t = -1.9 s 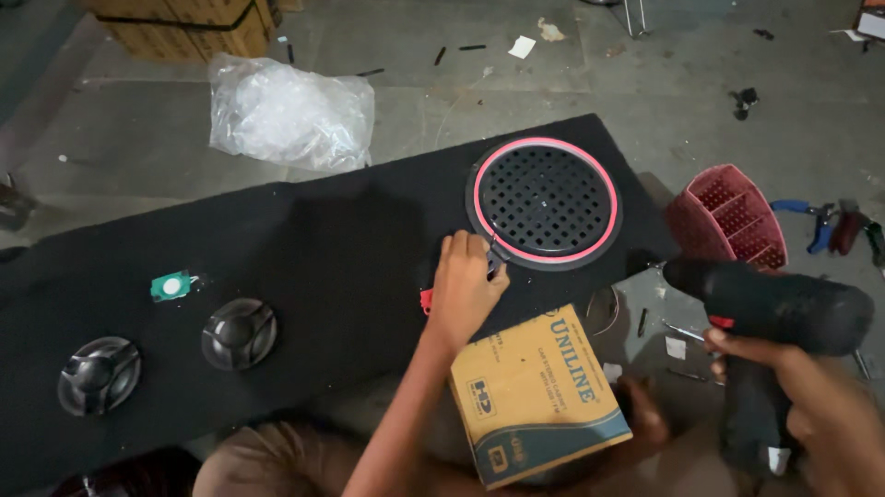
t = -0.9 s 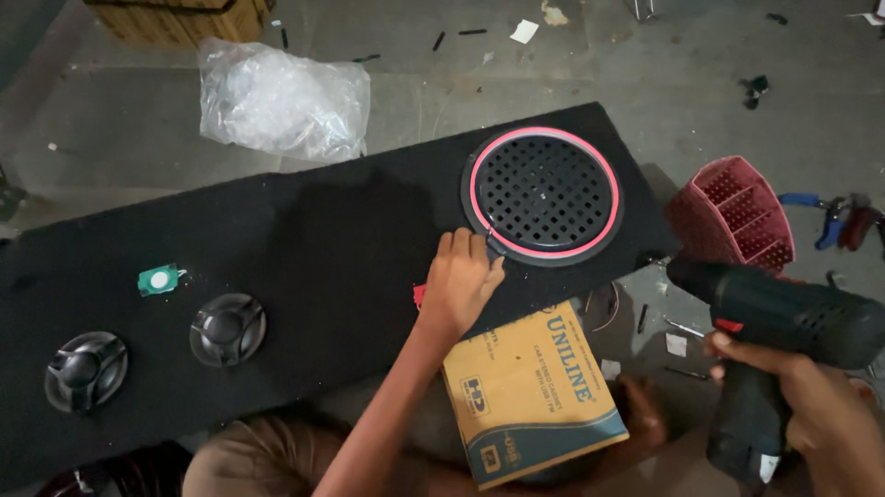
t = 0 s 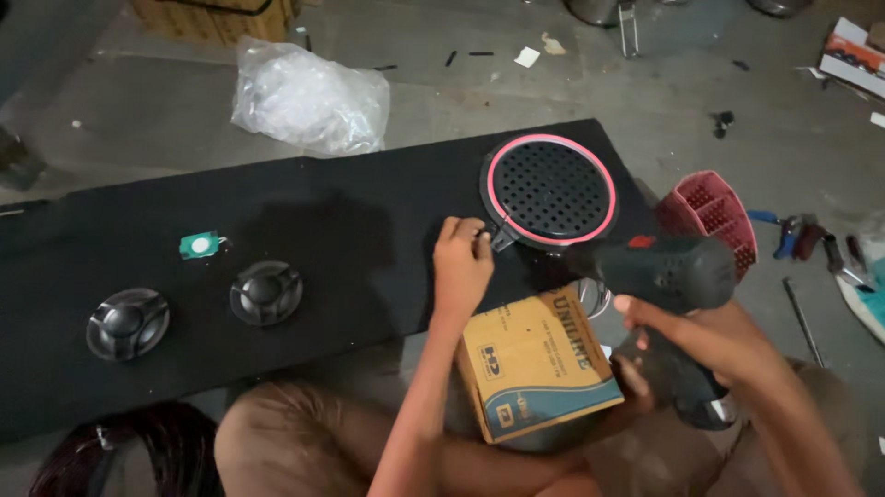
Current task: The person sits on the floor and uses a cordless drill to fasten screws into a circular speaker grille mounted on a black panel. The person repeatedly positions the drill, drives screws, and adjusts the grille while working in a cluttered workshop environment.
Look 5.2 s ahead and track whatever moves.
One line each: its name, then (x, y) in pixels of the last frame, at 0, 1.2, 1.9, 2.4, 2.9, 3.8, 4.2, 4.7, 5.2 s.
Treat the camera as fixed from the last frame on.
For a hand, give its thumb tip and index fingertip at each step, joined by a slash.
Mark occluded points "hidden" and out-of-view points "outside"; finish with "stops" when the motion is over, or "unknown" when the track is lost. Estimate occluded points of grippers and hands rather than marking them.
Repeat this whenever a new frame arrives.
cordless drill: (664, 283) (653, 354) (634, 287) (598, 261) (599, 255) (506, 169) (509, 176) (500, 173) (500, 173)
left hand: (485, 236)/(481, 227) (507, 253)/(494, 236) (510, 258)/(497, 233) (504, 256)/(494, 233) (507, 253)/(493, 231) (517, 125)/(512, 143) (514, 127)/(508, 147) (440, 155)/(479, 153) (509, 248)/(489, 232)
right hand: (621, 307)/(625, 290) (611, 362)/(609, 363) (596, 310)/(595, 292) (571, 285)/(570, 268) (567, 282)/(566, 258) (525, 226)/(536, 220) (523, 230)/(532, 224) stops

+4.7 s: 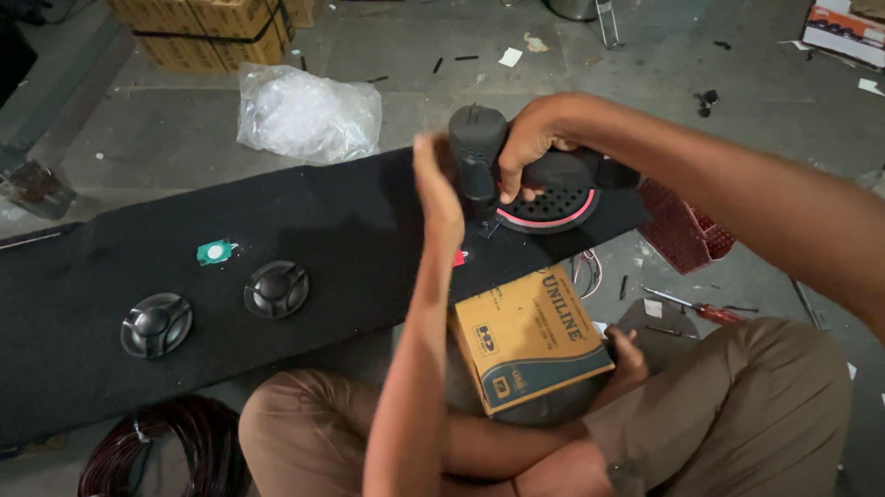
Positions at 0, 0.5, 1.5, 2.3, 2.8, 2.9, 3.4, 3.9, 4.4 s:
left hand: (421, 140)/(458, 136) (497, 226)/(477, 213) (498, 230)/(484, 217) (499, 232)/(488, 218) (496, 233)/(482, 207) (500, 235)/(483, 210) (497, 230)/(475, 215) (471, 213)/(480, 210) (496, 239)/(482, 218)

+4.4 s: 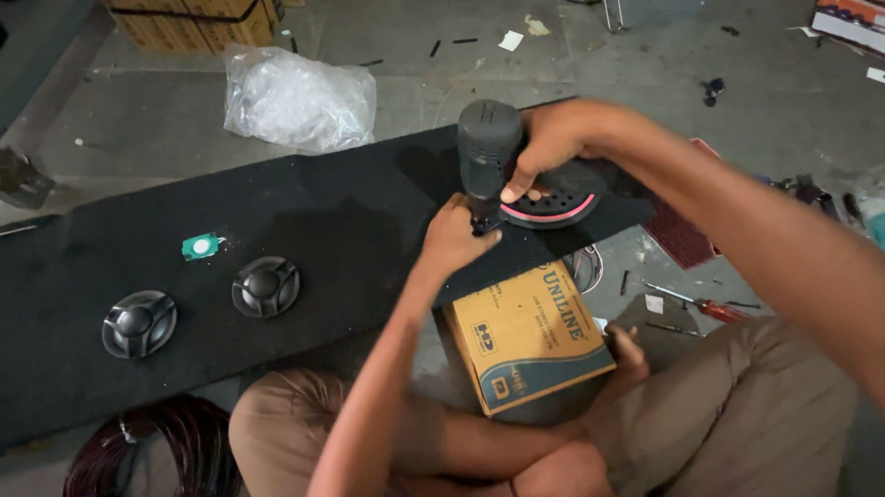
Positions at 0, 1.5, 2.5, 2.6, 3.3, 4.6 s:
cordless drill: (491, 149) (568, 283) (586, 344) stops
left hand: (494, 239)/(479, 216) (493, 234)/(477, 219) (504, 235)/(485, 217) (503, 235)/(485, 217) (488, 235)/(486, 220) (483, 209)/(472, 206)
right hand: (509, 204)/(513, 196) (539, 285)/(531, 282) (573, 360)/(605, 381) (575, 363)/(607, 385) (503, 221)/(508, 214) (504, 228)/(508, 221)

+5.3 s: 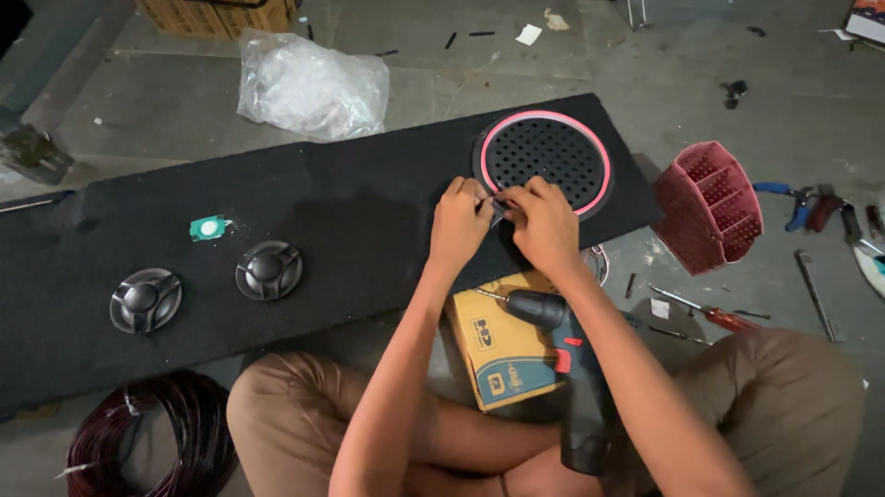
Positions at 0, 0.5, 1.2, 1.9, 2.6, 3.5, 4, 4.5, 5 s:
cordless drill: (578, 340) (578, 340) (578, 340) (654, 349) (586, 173) (487, 133) (511, 132) (514, 133) (511, 140)
left hand: (488, 200)/(481, 199) (486, 202)/(480, 197) (498, 223)/(493, 209) (495, 229)/(490, 207) (502, 224)/(492, 206) (499, 223)/(487, 200) (502, 221)/(489, 200) (498, 219)/(486, 199) (495, 218)/(484, 199)
right hand: (510, 213)/(502, 197) (527, 221)/(502, 210) (620, 373)/(637, 367) (628, 385)/(622, 361) (570, 204)/(569, 171) (539, 167)/(545, 150) (551, 177)/(542, 148) (559, 174)/(534, 153) (557, 172)/(533, 156)

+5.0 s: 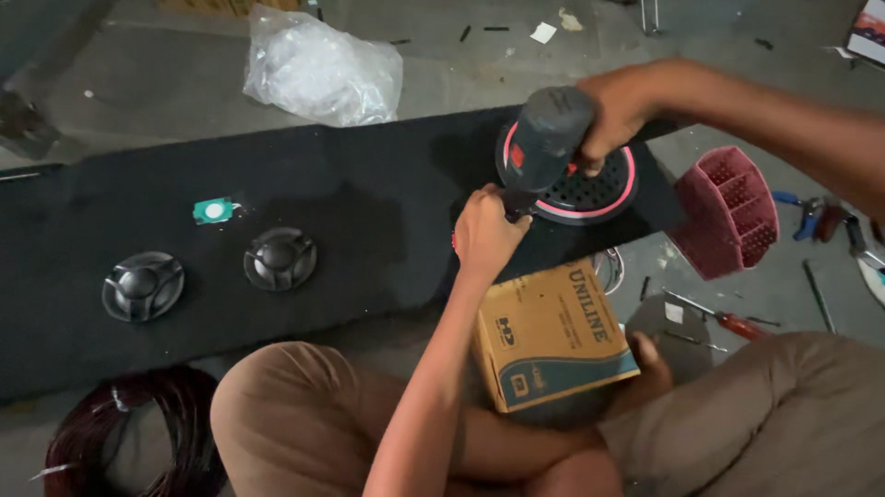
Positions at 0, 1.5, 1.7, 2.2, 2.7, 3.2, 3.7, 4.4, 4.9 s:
cordless drill: (549, 138) (879, 423) (880, 461) (878, 485) outside stops
pink plastic divided basket: (725, 211) (725, 211) (725, 211) (725, 211) (725, 211) (725, 211) (725, 211) (724, 216) (713, 241)
left hand: (519, 218)/(509, 198) (543, 224)/(527, 206) (542, 223)/(527, 208) (538, 221)/(521, 204) (536, 238)/(523, 207) (552, 371)/(530, 319) (394, 325)/(391, 323) (443, 350)/(438, 332) (446, 339)/(441, 332)
right hand: (591, 174)/(563, 157) (739, 400)/(754, 382) (753, 394)/(772, 378) (786, 396)/(814, 381) (883, 408)/outside (715, 290)/(719, 269) (709, 303)/(713, 280) (723, 275)/(723, 261) (723, 293)/(697, 287)

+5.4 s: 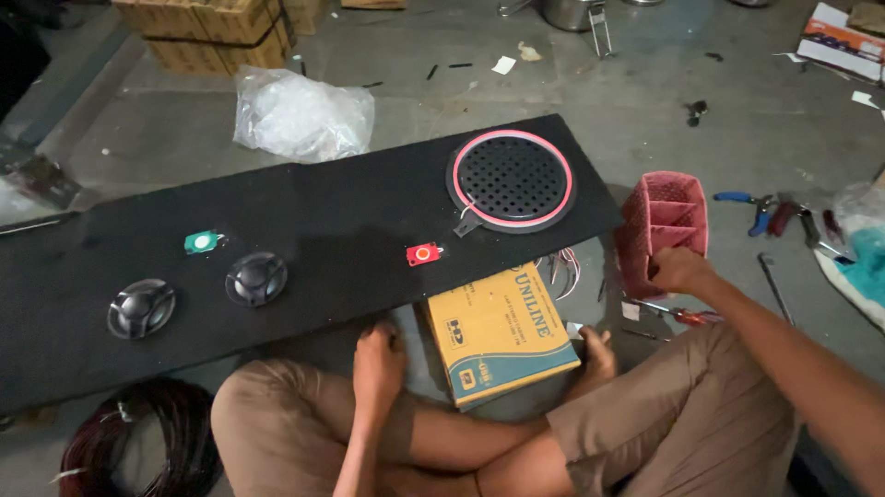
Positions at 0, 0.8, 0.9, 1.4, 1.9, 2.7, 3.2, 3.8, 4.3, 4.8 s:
small black mounting clip: hidden (398, 341) (407, 341) (510, 120) (539, 127) (554, 123) (543, 129) (554, 120) hidden hidden
left hand: (394, 341)/(391, 333) (404, 340)/(400, 335) (417, 335)/(411, 332) (515, 128)/(511, 110) (546, 120)/(550, 119) (557, 115)/(554, 114) (548, 133)/(543, 126) (568, 122)/(553, 112) (687, 230)/(699, 223) (638, 222)/(644, 226)
right hand: (655, 279)/(650, 272) (652, 276)/(659, 287) (652, 274)/(660, 283) (667, 259)/(670, 263) (678, 261)/(674, 261) (681, 246)/(680, 251) (684, 247)/(680, 251) (673, 245)/(676, 248) (689, 234)/(692, 227) (799, 409)/(824, 408)

